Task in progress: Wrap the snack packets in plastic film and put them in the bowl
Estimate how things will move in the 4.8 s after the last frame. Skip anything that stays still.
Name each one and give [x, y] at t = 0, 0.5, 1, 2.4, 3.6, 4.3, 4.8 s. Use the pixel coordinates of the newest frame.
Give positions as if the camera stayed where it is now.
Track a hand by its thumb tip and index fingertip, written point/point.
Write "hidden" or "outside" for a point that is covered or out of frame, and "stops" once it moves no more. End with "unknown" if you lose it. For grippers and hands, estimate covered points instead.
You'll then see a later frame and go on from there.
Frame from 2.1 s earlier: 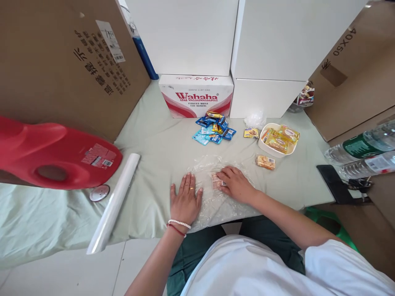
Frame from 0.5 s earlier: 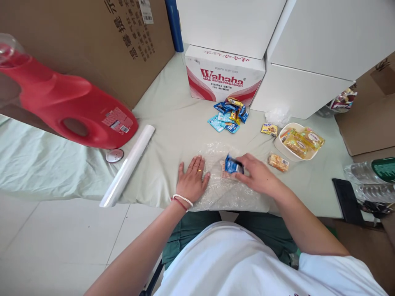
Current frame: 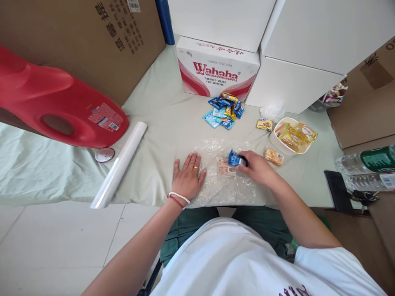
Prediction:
clear plastic film sheet: [225, 174] [225, 174] [225, 174] [225, 175] [217, 156] [226, 160] [226, 162]
blue snack packet: [237, 160] [235, 163] [221, 169] stops
left hand: [205, 170]/[202, 155] [205, 171]/[202, 156] [205, 171]/[201, 156] [188, 171]/[197, 159] [192, 159]/[189, 168] [215, 180]/[226, 170] [216, 177]/[227, 169]
right hand: [239, 165]/[237, 156] [235, 169]/[234, 157] [221, 177]/[218, 161] [247, 199]/[241, 195] [224, 165]/[223, 160] [224, 160]/[221, 165] [228, 150]/[226, 149]

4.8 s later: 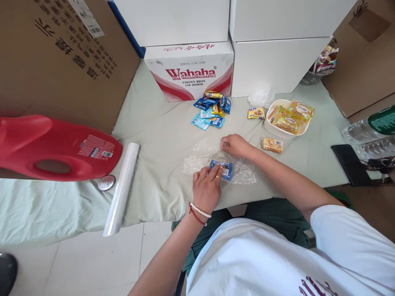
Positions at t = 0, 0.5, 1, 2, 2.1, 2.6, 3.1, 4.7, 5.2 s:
clear plastic film sheet: [220, 163] [221, 169] [218, 168] [213, 167] [208, 174] [225, 165] [269, 128] [282, 108] [282, 108]
blue snack packet: [222, 170] [216, 167] [216, 167] [212, 166] [217, 163] [241, 146] [270, 126] [282, 108] [282, 108]
clear plastic film sheet: [261, 98] [261, 98] [261, 98] [261, 98] [261, 98] [261, 98] [261, 98] hidden [245, 176]
left hand: [216, 179]/[225, 169] [211, 187]/[219, 183] [199, 165]/[198, 163] [227, 187]/[230, 175] [227, 187]/[231, 176] [219, 210]/[219, 194] [203, 191]/[205, 184] [202, 192]/[206, 186] [241, 175]/[235, 160]
right hand: [223, 148]/[221, 148] [218, 180]/[209, 177] [218, 178]/[206, 175] [220, 163]/[220, 164] [211, 164]/[209, 163] [202, 173]/[205, 167] [280, 123]/[275, 118] unknown

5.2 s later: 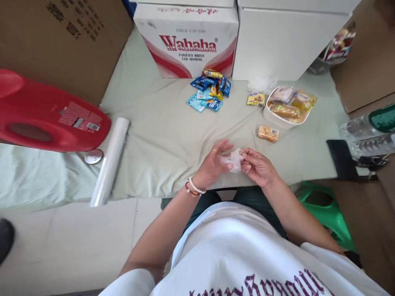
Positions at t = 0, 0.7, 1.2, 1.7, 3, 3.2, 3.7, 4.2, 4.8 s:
clear plastic film sheet: [235, 160] [227, 165] [232, 163] [233, 164] [215, 163] [221, 165] [210, 156] [212, 153] [214, 148]
left hand: [230, 159]/[226, 145] [221, 162]/[213, 161] [217, 169]/[219, 156] [227, 170]/[225, 167] [217, 161]/[214, 163] [221, 166]/[220, 165] [182, 142]/[182, 147] [197, 141]/[194, 138] [183, 131]/[186, 134]
right hand: [244, 154]/[246, 154] [237, 157]/[237, 156] [246, 146]/[245, 150] [247, 146]/[246, 150] [232, 193]/[225, 187] [224, 168]/[224, 165] [230, 147]/[230, 150] [230, 151]/[228, 152] [235, 153]/[233, 153]

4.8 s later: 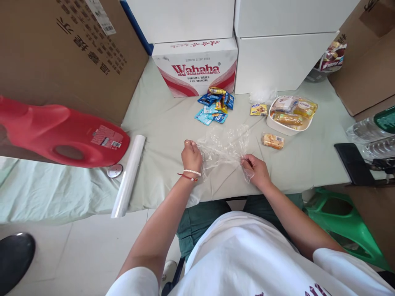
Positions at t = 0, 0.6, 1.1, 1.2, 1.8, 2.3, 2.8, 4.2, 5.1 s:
clear plastic film sheet: [222, 156] [218, 158] [221, 159] [221, 160] [221, 163] [220, 168] [222, 165] stops
yellow and blue snack packets: hidden hidden hidden hidden hidden hidden hidden [219, 92] [223, 157]
left hand: [193, 142]/[196, 145] [187, 143]/[186, 147] [208, 162]/[210, 149] [210, 167]/[208, 148] [206, 183]/[203, 153] [206, 180]/[204, 148] [196, 150]/[196, 143] unknown
right hand: [242, 160]/[240, 161] [243, 159]/[241, 160] [242, 161]/[243, 158] [243, 164]/[244, 158] [244, 158]/[246, 153] [241, 158]/[234, 153] [205, 201]/[196, 188] [216, 100]/[218, 92] [231, 162]/[223, 152]

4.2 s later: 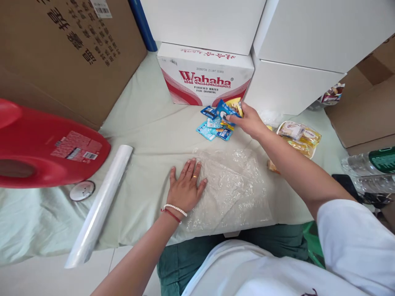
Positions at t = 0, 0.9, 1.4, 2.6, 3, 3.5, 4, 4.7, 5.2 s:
yellow and blue snack packets: [230, 109] [228, 181] [229, 179] [227, 184] [240, 170] [252, 165] [222, 181] stops
right hand: [226, 118]/[228, 109] [237, 188]/[229, 175] [233, 189]/[226, 169] [234, 193]/[227, 178] [244, 183]/[238, 169] [253, 175]/[251, 165] [230, 189]/[222, 175] [224, 188]/[220, 174] [226, 189]/[220, 173]

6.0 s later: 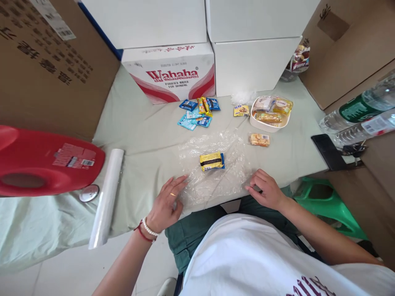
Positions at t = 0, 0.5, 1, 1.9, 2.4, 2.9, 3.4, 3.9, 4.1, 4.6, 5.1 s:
clear plastic film sheet: [212, 169] [212, 166] [214, 162] [205, 153] [208, 156] [210, 154] [210, 157] [213, 156] [221, 156] [220, 158] hidden
left hand: [181, 200]/[189, 182] [188, 200]/[190, 192] [182, 193]/[187, 191] [172, 154]/[172, 155] [209, 171]/[215, 159] [209, 168]/[216, 159] [183, 168]/[189, 160] [200, 157]/[198, 159] [214, 161]/[215, 157] [218, 170]/[222, 156] [219, 179]/[223, 168]
right hand: [247, 187]/[249, 189] [243, 183]/[247, 182] [247, 188]/[249, 174] [228, 145]/[223, 141] [213, 150]/[209, 150] [208, 140]/[206, 142] [212, 164]/[201, 165] [209, 166]/[203, 169] [215, 174]/[210, 176] [234, 154]/[234, 155] [193, 158]/[196, 153]

